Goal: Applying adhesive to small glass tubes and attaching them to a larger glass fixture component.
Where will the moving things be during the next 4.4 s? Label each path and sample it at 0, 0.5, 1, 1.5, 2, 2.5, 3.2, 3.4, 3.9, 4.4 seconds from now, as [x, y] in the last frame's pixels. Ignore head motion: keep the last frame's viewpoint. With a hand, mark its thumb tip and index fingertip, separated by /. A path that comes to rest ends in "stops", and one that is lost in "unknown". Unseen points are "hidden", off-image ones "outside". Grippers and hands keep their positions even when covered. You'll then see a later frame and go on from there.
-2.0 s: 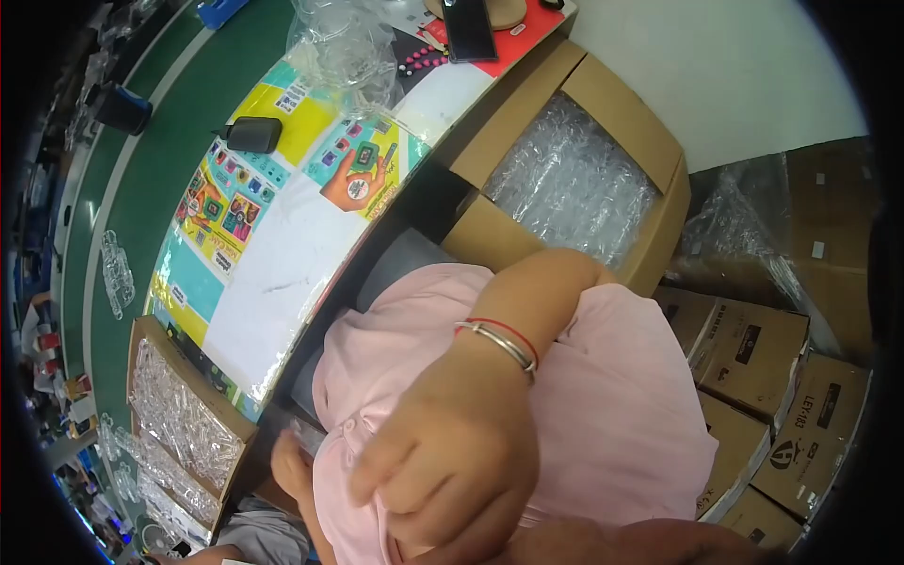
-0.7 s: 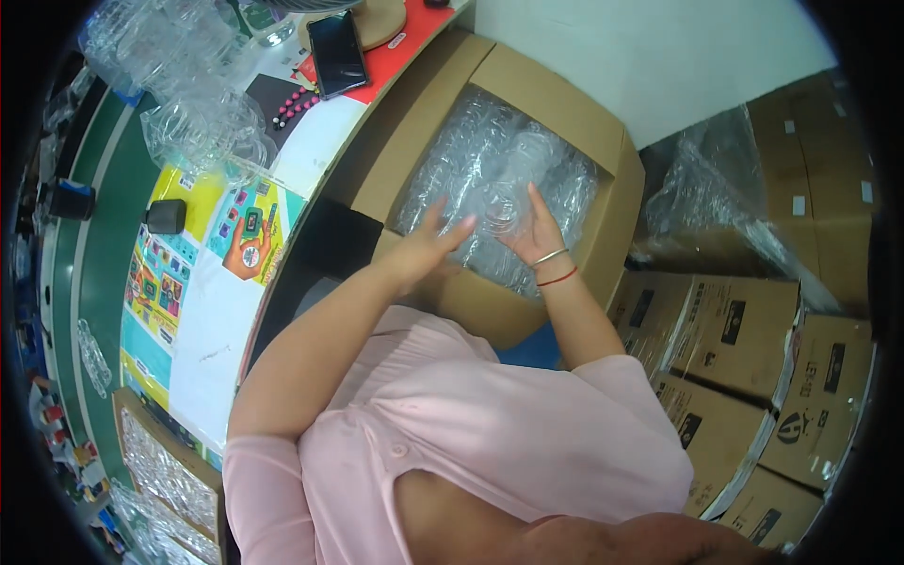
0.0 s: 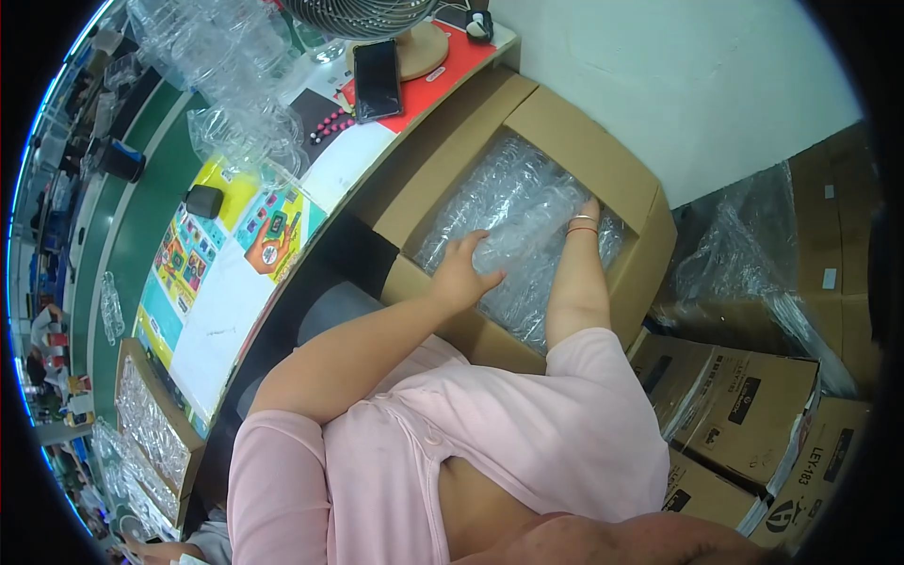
large clear glass fixture body: [554, 212] [541, 158] [89, 126] [59, 238] [41, 297] [43, 295] [56, 312] [72, 304] hidden [181, 254]
large clear glass fixture body: [497, 257] [421, 288] [116, 321] [104, 345] [76, 377] [78, 393] [77, 376] [100, 361] [93, 352] [95, 367]
clear plastic wrapper: hidden hidden hidden hidden hidden hidden [31, 331] [45, 315] [80, 339] [76, 355]
left hand: [500, 273]/[481, 232] [366, 357]/[372, 308] [227, 344]/[188, 335] [195, 354]/[148, 356] [110, 360]/[77, 341] [77, 342]/[56, 293] [110, 369]/[84, 338] [108, 374]/[83, 340] [106, 368]/[79, 338] [105, 385]/[85, 347]
right hand: [591, 175]/[578, 164] [571, 173]/[529, 136] unknown

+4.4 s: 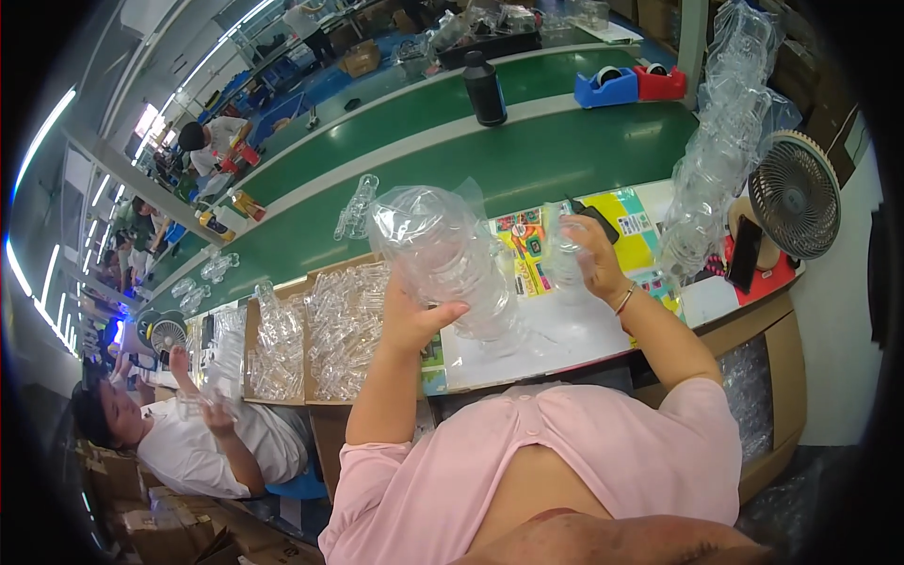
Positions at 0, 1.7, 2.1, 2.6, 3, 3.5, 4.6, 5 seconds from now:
large clear glass fixture body: [565, 251] hidden [587, 249] stops
large clear glass fixture body: [455, 275] [471, 262] [467, 268] [486, 290] [484, 292] [483, 319] [482, 282] [484, 279]
clear plastic wrapper: [428, 237] [461, 235] [454, 230] [736, 138] [716, 187] hidden hidden hidden
left hand: [470, 309]/[438, 240] [484, 318]/[449, 237] [504, 334]/[470, 264] [503, 323]/[478, 273] [516, 325]/[451, 262] [464, 325]/[504, 279] [464, 320]/[445, 303] [450, 311]/[443, 306]
right hand: [573, 256]/[566, 229] [494, 296]/[468, 165] [465, 265]/[444, 181] [804, 165]/[814, 119] [717, 190]/[737, 162] [609, 312]/[608, 236] [504, 257]/[492, 245] [511, 266]/[512, 260]

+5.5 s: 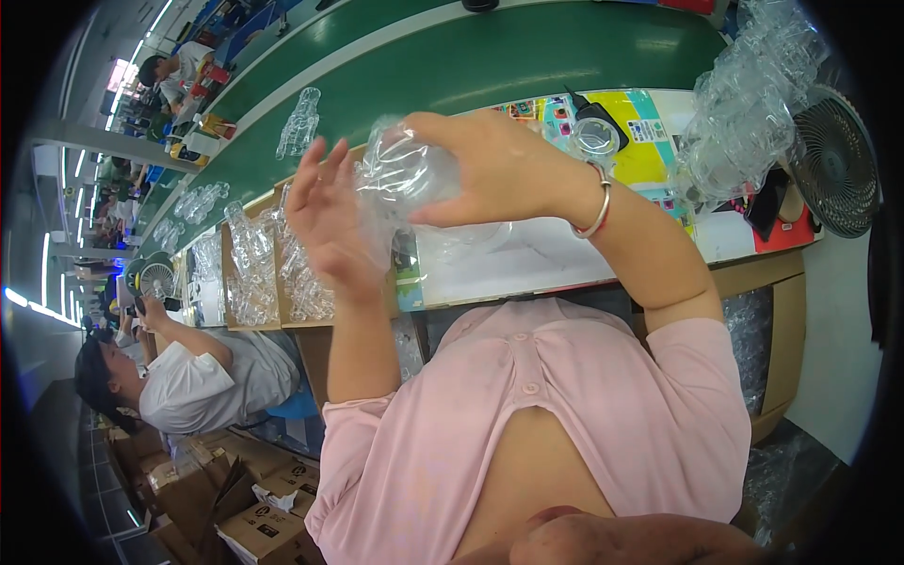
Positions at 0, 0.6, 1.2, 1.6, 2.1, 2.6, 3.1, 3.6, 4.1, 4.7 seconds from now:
large clear glass fixture body: [417, 177] [448, 67] [469, 138] stops
clear plastic wrapper: [403, 172] [443, 68] [435, 124] [653, 121] hidden hidden hidden hidden hidden hidden
clear plastic packing cup: hidden [462, 203] [469, 216] [475, 214] [464, 223] [492, 207] [816, 71] [802, 72] hidden hidden
left hand: [326, 250]/[310, 169] [490, 244]/[463, 195] [481, 269]/[451, 200] [500, 258]/[451, 180] [509, 354]/[517, 286] [365, 357]/[351, 349] [410, 340]/[402, 324] [357, 350]/[355, 336] [447, 363]/[439, 360] [318, 294]/[308, 284]
right hand: [429, 208]/[404, 131] [428, 3]/outside [445, 111]/[457, 82] [768, 68]/[736, 11] [499, 395]/[467, 373] [478, 248]/[456, 207] unknown

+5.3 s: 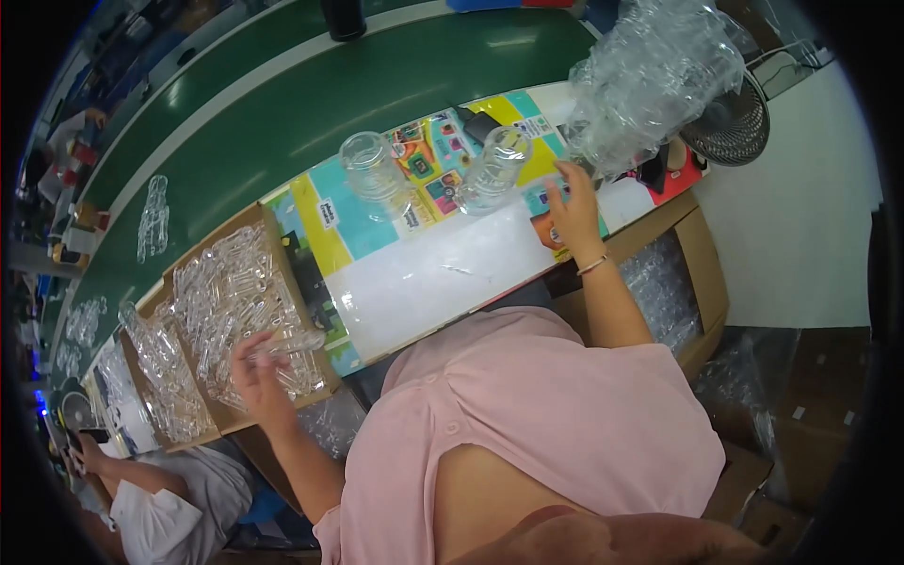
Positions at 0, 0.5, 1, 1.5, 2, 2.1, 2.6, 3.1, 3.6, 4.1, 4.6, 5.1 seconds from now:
black glue bottle: [480, 127] [494, 122] [612, 107] [509, 157] [498, 172] [495, 170] [496, 177] [508, 187] [494, 197] [502, 196] [509, 198] [517, 306]
small clear glass tube: [287, 347] [387, 292] [372, 277] [384, 271] [284, 286] [321, 289] [219, 349] [153, 413] [295, 328] [408, 281] [388, 282] [415, 279]
left hand: [264, 353]/[258, 341] [358, 312]/[350, 286] [378, 322]/[347, 297] [390, 320]/[349, 290] [297, 301]/[274, 295] [331, 301]/[311, 290] [219, 341]/[206, 337] [165, 414]/[155, 411] [291, 360]/[252, 343] [421, 294]/[408, 269] [392, 311]/[375, 288] [415, 330]/[373, 307]
right hand: [560, 181]/[566, 162] [505, 137]/[504, 130] [625, 132]/[628, 97] [578, 110]/[521, 87] [538, 129]/[499, 128] [529, 130]/[492, 132] [534, 132]/[498, 141] [542, 143]/[505, 147] [537, 144]/[491, 140] [541, 149]/[503, 146] [559, 157]/[517, 147] [559, 319]/[543, 208]

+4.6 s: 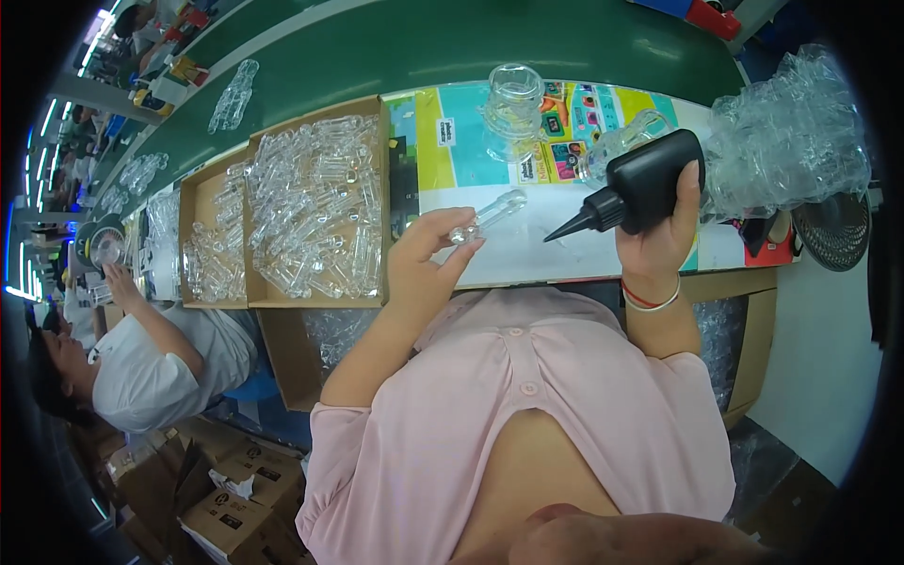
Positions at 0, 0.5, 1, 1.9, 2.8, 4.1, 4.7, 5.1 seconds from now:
black glue bottle: [647, 184] [663, 277] [653, 299] [634, 368] [674, 225] [675, 189] [686, 223] [665, 292]
small clear glass tube: [487, 216] [530, 220] [526, 221] [489, 257] [485, 216] hidden hidden [450, 187]
small clear glass tube: hidden hidden hidden hidden hidden [434, 197] [511, 215] [526, 223]
left hand: [479, 245]/[472, 216] [506, 270]/[477, 228] [502, 275]/[475, 240] [502, 286]/[470, 220] [486, 220]/[467, 181] [434, 226]/[429, 191] [509, 247]/[494, 202] [514, 263]/[501, 218]
right hand: [698, 170]/[663, 142] [667, 315]/[690, 203] [649, 309]/[674, 224] [590, 388]/[662, 348] [716, 226]/[701, 173] [715, 181]/[694, 169] [728, 223]/[684, 169] [655, 322]/[685, 227]

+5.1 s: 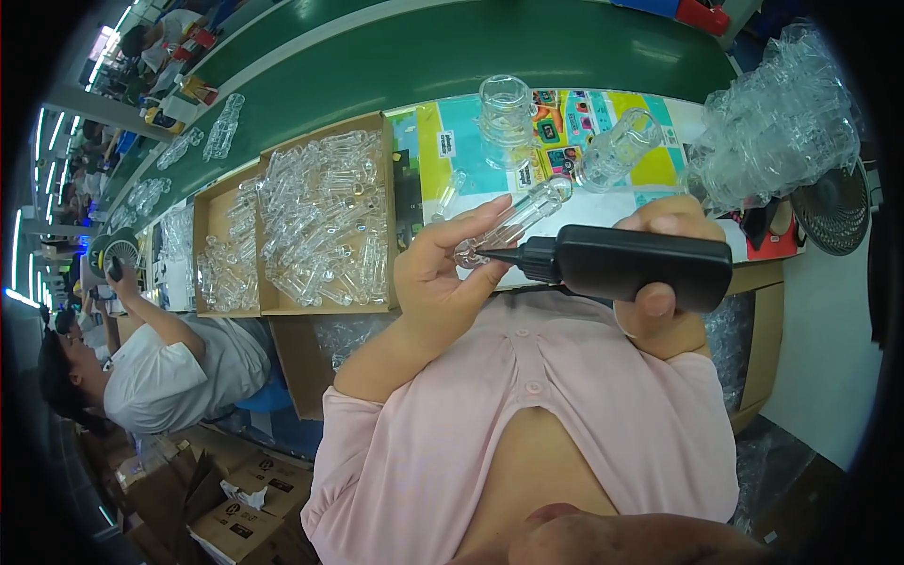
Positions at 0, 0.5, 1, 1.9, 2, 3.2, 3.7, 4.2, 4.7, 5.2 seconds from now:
large clear glass fixture body: [619, 150] [619, 150] [619, 150] [619, 150] [619, 150] [619, 150] [608, 153] [602, 209] [574, 232] [592, 359]
black glue bottle: [633, 266] [628, 243] [620, 309] [633, 300] [644, 289] [657, 120] stops
small clear glass tube: [514, 222] [512, 225] [494, 234] [496, 251] [499, 250] [622, 236] [679, 242] [639, 258] [622, 273] hidden
left hand: [506, 260]/[490, 218] [507, 265]/[490, 224] [501, 258]/[475, 229] [505, 277]/[482, 228] [505, 275]/[483, 228] [618, 228]/[607, 222] [615, 215]/[586, 150] [587, 293]/[558, 189] [566, 325]/[561, 214] [560, 400]/[592, 313]
right hand: [637, 303]/[660, 210] [638, 259]/[648, 196] [597, 353]/[646, 275] [625, 363]/[659, 278] [634, 356]/[661, 262] [627, 243]/[638, 202] [709, 233]/[700, 202] [649, 267]/[655, 222] [664, 295]/[664, 224] [642, 272]/[575, 280]

